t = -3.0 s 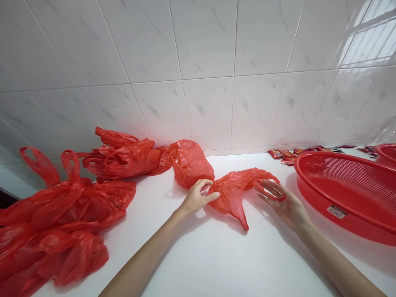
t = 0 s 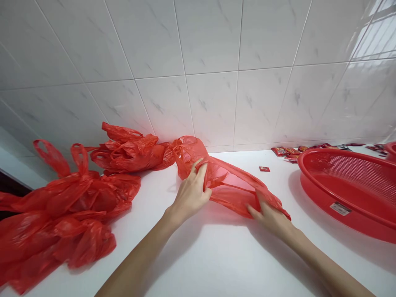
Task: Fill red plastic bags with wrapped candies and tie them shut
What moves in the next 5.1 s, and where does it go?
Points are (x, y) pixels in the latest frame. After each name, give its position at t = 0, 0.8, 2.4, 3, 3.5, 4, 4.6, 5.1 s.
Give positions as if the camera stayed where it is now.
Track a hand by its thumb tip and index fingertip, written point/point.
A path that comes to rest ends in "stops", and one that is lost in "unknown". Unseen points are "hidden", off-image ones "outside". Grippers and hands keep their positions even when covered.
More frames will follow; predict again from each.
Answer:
thin red plastic bag: (238, 189) (232, 200) (233, 203) (238, 206) (239, 200) (235, 198) (239, 194) (239, 195)
left hand: (202, 187)/(208, 167) (199, 206)/(207, 206) (198, 223)/(209, 219) (219, 203)/(227, 210) (204, 212)/(214, 206) (203, 214)/(216, 205) (204, 213)/(221, 200) (204, 213)/(220, 203)
right hand: (249, 204)/(248, 198) (249, 213)/(245, 188) (249, 204)/(249, 211) (259, 205)/(250, 207) (254, 213)/(244, 198) (255, 193)/(252, 182) (267, 194)/(263, 171) (258, 189)/(261, 170)

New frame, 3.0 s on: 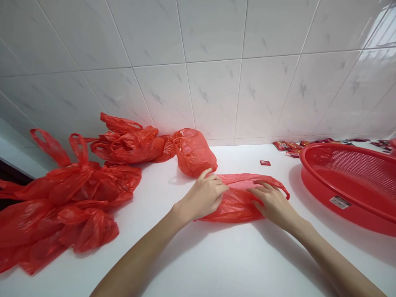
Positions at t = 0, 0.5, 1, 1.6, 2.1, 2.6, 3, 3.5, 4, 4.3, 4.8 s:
thin red plastic bag: (238, 198) (238, 192) (234, 190) (239, 187) (238, 188) (236, 184) (236, 189) (236, 187) (233, 190) (236, 187) (238, 184)
left hand: (219, 195)/(226, 202) (204, 203)/(214, 198) (202, 206)/(216, 197) (204, 204)/(220, 192) (203, 204)/(220, 195) (217, 192)/(226, 194) (215, 199)/(219, 198) (216, 199)/(219, 201) (220, 203)/(222, 189) (221, 196)/(226, 193) (222, 193)/(224, 197)
right hand: (258, 198)/(250, 199) (253, 205)/(244, 191) (255, 186)/(252, 175) (267, 187)/(264, 165) (257, 182)/(261, 163) (255, 184)/(247, 181) (253, 195)/(252, 182) (255, 176)/(257, 158) (242, 200)/(246, 183) (243, 195)/(240, 184) (238, 197)/(233, 191)

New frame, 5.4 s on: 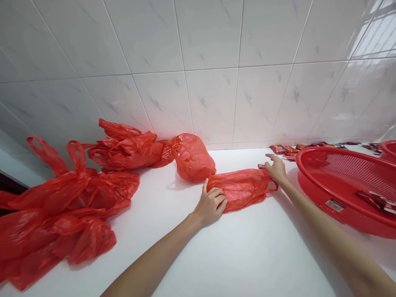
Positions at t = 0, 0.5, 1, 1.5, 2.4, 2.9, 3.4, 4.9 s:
small flat red candy packet: (262, 167) (265, 151) (235, 201) (236, 204) (237, 205) (237, 207) (236, 207) (238, 212)
left hand: (225, 200)/(227, 206) (224, 199)/(228, 202) (236, 204)/(234, 199) (237, 206)/(235, 201) (236, 203)/(237, 206) (236, 204)/(237, 207) (236, 205)/(236, 208) (238, 209)/(239, 212)
right hand: (263, 160)/(261, 157) (263, 151)/(265, 153) (237, 207)/(237, 197) (238, 208)/(240, 213) (239, 206)/(244, 210) (239, 206)/(246, 213) (238, 208)/(240, 211) (239, 210)/(240, 215)

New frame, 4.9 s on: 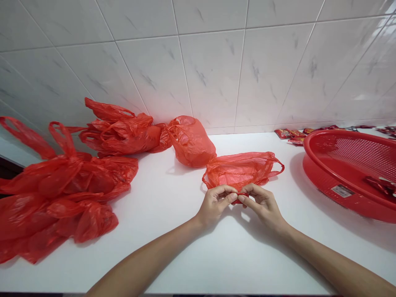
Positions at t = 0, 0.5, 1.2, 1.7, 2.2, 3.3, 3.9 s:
small flat red candy packet: (238, 197) (238, 198) (238, 198) (238, 197) (238, 198) (236, 190) (269, 148)
left hand: (238, 194)/(238, 197) (239, 194)/(239, 196) (240, 195)/(240, 197) (239, 193)/(238, 195) (240, 195)/(239, 196) (240, 193)/(238, 198) (245, 200)/(239, 210)
right hand: (239, 195)/(240, 200) (239, 194)/(241, 198) (239, 196)/(241, 201) (240, 195)/(243, 199) (240, 194)/(243, 200) (240, 189)/(245, 198) (270, 148)/(273, 146)

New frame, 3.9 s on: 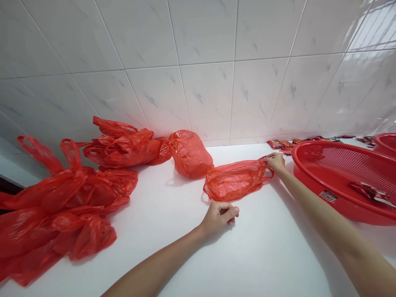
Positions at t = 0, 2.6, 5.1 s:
left hand: (242, 207)/(237, 219) (231, 212)/(237, 215) (233, 214)/(236, 217)

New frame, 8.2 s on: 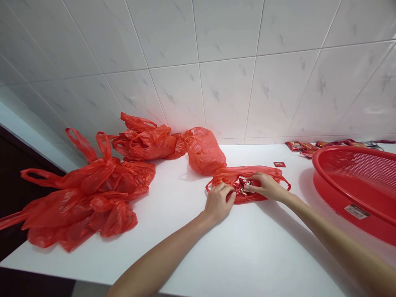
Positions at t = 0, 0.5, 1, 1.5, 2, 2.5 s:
dark red candy with white ends: hidden (252, 178) (246, 183) (239, 187) (237, 190) (240, 187)
left hand: (233, 192)/(235, 192) (230, 195)/(232, 180) (234, 190)/(235, 185) (237, 185)/(235, 190) (236, 183)/(234, 194) (237, 186)/(228, 199)
right hand: (244, 187)/(250, 188) (256, 185)/(251, 174) (246, 185)/(245, 179) (242, 188)/(240, 188) (240, 194)/(238, 193) (243, 189)/(239, 188)

